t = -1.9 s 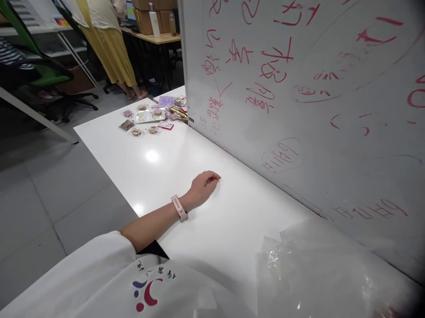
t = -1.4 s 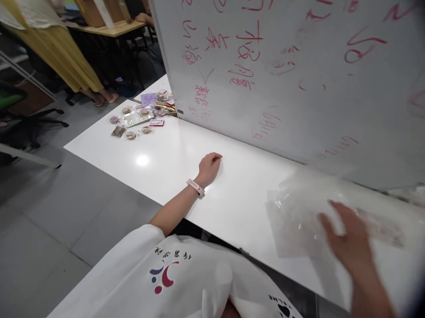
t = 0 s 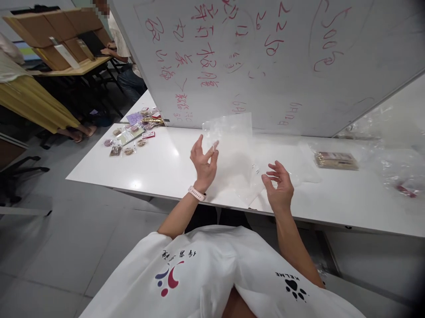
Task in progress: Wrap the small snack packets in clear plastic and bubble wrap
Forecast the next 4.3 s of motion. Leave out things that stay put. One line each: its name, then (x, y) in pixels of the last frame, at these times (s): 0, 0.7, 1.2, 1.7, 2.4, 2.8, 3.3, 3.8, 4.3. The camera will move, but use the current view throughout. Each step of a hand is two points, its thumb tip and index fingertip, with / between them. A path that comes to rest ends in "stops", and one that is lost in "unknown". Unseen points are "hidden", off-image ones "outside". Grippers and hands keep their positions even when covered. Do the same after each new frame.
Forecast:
clear plastic wrap sheet: (229, 150) (207, 161) (233, 183) (232, 182) (233, 180) (239, 178) (234, 177) (229, 176) (227, 171)
clear plastic wrap sheet with printed marks: (282, 172) (291, 174) stops
pair of small round snack packets: (128, 151) (128, 151) (128, 151) (128, 151) (172, 145) (213, 155) (235, 181) (226, 182) (224, 179)
left hand: (215, 149)/(217, 143) (241, 156)/(248, 152) (227, 193)/(232, 179) (158, 143)/(140, 136) (180, 147)/(180, 146) (213, 154)/(215, 155) (232, 208)/(234, 178) (202, 186)/(200, 190) (203, 176)/(210, 171)
right hand: (264, 176)/(274, 161) (261, 187)/(260, 178) (249, 178)/(244, 163) (220, 173)/(221, 164) (221, 171)/(220, 162) (232, 161)/(228, 155) (241, 175)/(237, 165) (249, 195)/(246, 198) (241, 174)/(245, 181)

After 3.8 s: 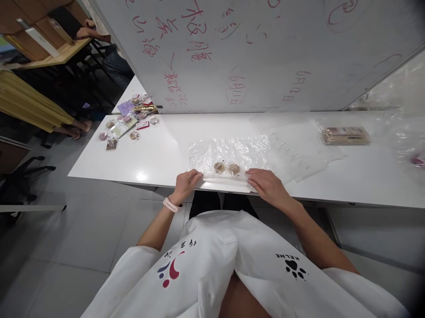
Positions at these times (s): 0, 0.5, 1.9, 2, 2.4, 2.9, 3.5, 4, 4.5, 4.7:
clear plastic wrap sheet: (229, 162) (227, 156) (231, 155) (231, 154) (228, 156) (240, 157) (244, 160) (224, 158) (228, 156) (222, 151)
pair of small round snack packets: (226, 168) (224, 164) (216, 159) (214, 159) (220, 160) (226, 161) (234, 162) (231, 159) (227, 156) hidden
left hand: (201, 173)/(201, 178) (202, 164)/(209, 158) (214, 155)/(207, 151) (210, 150)/(201, 139) (199, 156)/(197, 154) (225, 158)/(229, 149) (225, 164)/(235, 157) (223, 170)/(229, 168) (222, 159)/(225, 155) (228, 147)/(220, 151)
right hand: (251, 179)/(247, 182) (241, 158)/(246, 165) (224, 160)/(218, 153) (218, 168)/(212, 158) (217, 171)/(212, 158) (224, 169)/(219, 168) (253, 165)/(260, 164) (224, 163)/(220, 155) (229, 161)/(229, 152) (229, 155)/(228, 141)

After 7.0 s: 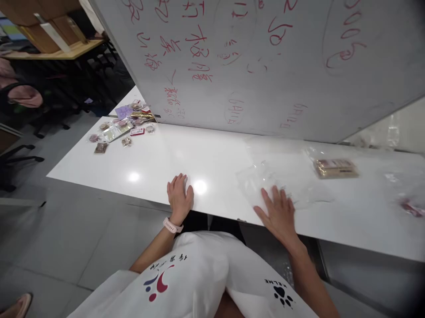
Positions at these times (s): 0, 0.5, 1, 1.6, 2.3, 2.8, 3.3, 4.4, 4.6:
clear plastic wrap sheet with printed marks: (272, 187) (220, 181) (191, 177) (203, 169) (219, 192) (221, 188) stops
clear bubble wrap sheet: hidden (259, 173) (273, 166) (278, 178) stops
small round snack packet: (127, 141) (127, 141) (127, 141) (127, 141) (127, 141) (127, 141) (127, 141) (172, 143) (185, 154)
square silver foil packet: hidden hidden hidden hidden hidden (134, 118) (132, 124) stops
left hand: (190, 186)/(188, 176) (200, 187)/(201, 182) (175, 169)/(174, 173) (175, 175)/(168, 167) (175, 206)/(188, 200) (135, 144)/(128, 139) (141, 132)/(141, 123) (173, 149)/(175, 146) (185, 156)/(188, 154)
right hand: (259, 205)/(263, 189) (225, 193)/(233, 177) (269, 187)/(277, 178) (248, 179)/(247, 169) (244, 214)/(239, 201) (203, 184)/(203, 171) (203, 184)/(204, 172) (204, 181)/(204, 170) (218, 175)/(222, 160)

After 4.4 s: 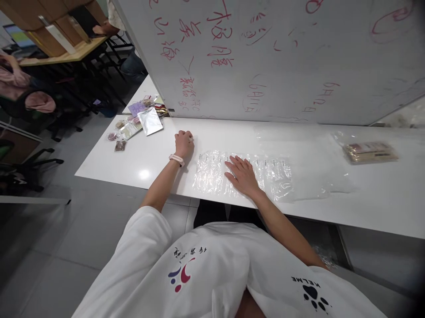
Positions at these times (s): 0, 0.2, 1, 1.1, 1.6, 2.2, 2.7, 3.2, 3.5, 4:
clear plastic wrap sheet with printed marks: (244, 177) (248, 176) (251, 173) (252, 173) (250, 173) (249, 177) (250, 176) (249, 177) (236, 178) (236, 179)
small round snack packet: (189, 137) (205, 148) (245, 178) (248, 178) hidden hidden hidden (262, 183) hidden hidden
left hand: (190, 142)/(193, 139) (205, 149)/(208, 146) (239, 181)/(242, 169) (243, 180)/(250, 170) (254, 184)/(255, 170) (249, 187)/(253, 172) (256, 193)/(272, 180) (255, 186)/(258, 175) (249, 188)/(256, 179) (239, 184)/(242, 161)
right hand: (227, 173)/(225, 162) (243, 165)/(245, 149) (289, 195)/(294, 187) (287, 194)/(292, 185) (303, 190)/(302, 179) (294, 186)/(302, 177) (291, 187)/(291, 178) (287, 181)/(296, 168) (248, 180)/(244, 172) (249, 180)/(247, 173)

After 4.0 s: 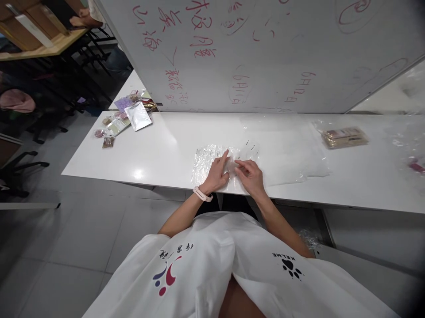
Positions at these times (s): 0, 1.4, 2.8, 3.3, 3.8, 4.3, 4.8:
clear plastic wrap sheet with printed marks: (224, 168) (223, 170) (238, 174) (241, 165) (238, 168) (255, 167) outside
left hand: (227, 173)/(229, 150) (206, 172)/(200, 179) (229, 196)/(237, 175) (239, 162)/(226, 171) (233, 161)/(228, 148) (242, 155)/(238, 148) (221, 176)/(221, 165)
right hand: (236, 167)/(234, 162) (227, 180)/(222, 175) (241, 193)/(238, 173) (248, 163)/(246, 164) (239, 179)/(237, 163) (265, 169)/(261, 163) (397, 128)/(397, 123)

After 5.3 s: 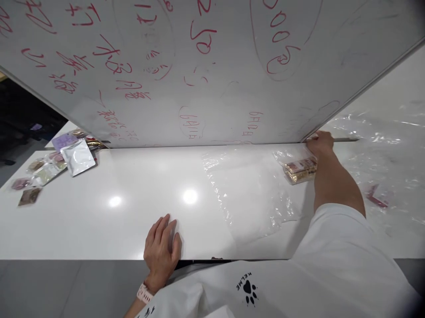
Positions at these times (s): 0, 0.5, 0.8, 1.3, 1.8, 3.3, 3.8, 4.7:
clear bubble wrap sheet: (251, 193) (251, 193) (251, 193) (251, 193) (251, 193) (169, 219) (168, 219) (202, 235)
clear packet of tan sticks: (301, 170) (307, 176) (330, 169) (317, 141) stops
square silver foil packet: (78, 157) (78, 157) (78, 157) (78, 157) (78, 157) (80, 158) (96, 167) (127, 183)
long silver-green snack packet: (48, 170) (48, 170) (48, 170) (48, 170) (48, 170) (53, 173) (70, 176) hidden
left hand: (175, 234)/(177, 221) (175, 233)/(176, 222) (175, 233)/(177, 222) (174, 234)/(177, 220) (175, 233)/(177, 221) (85, 159)/(52, 153) (96, 175)/(78, 166) (119, 191)/(115, 190)
right hand: (310, 132)/(308, 135) (287, 179)/(291, 170) (307, 157)/(318, 156) (314, 143)/(319, 139) unknown

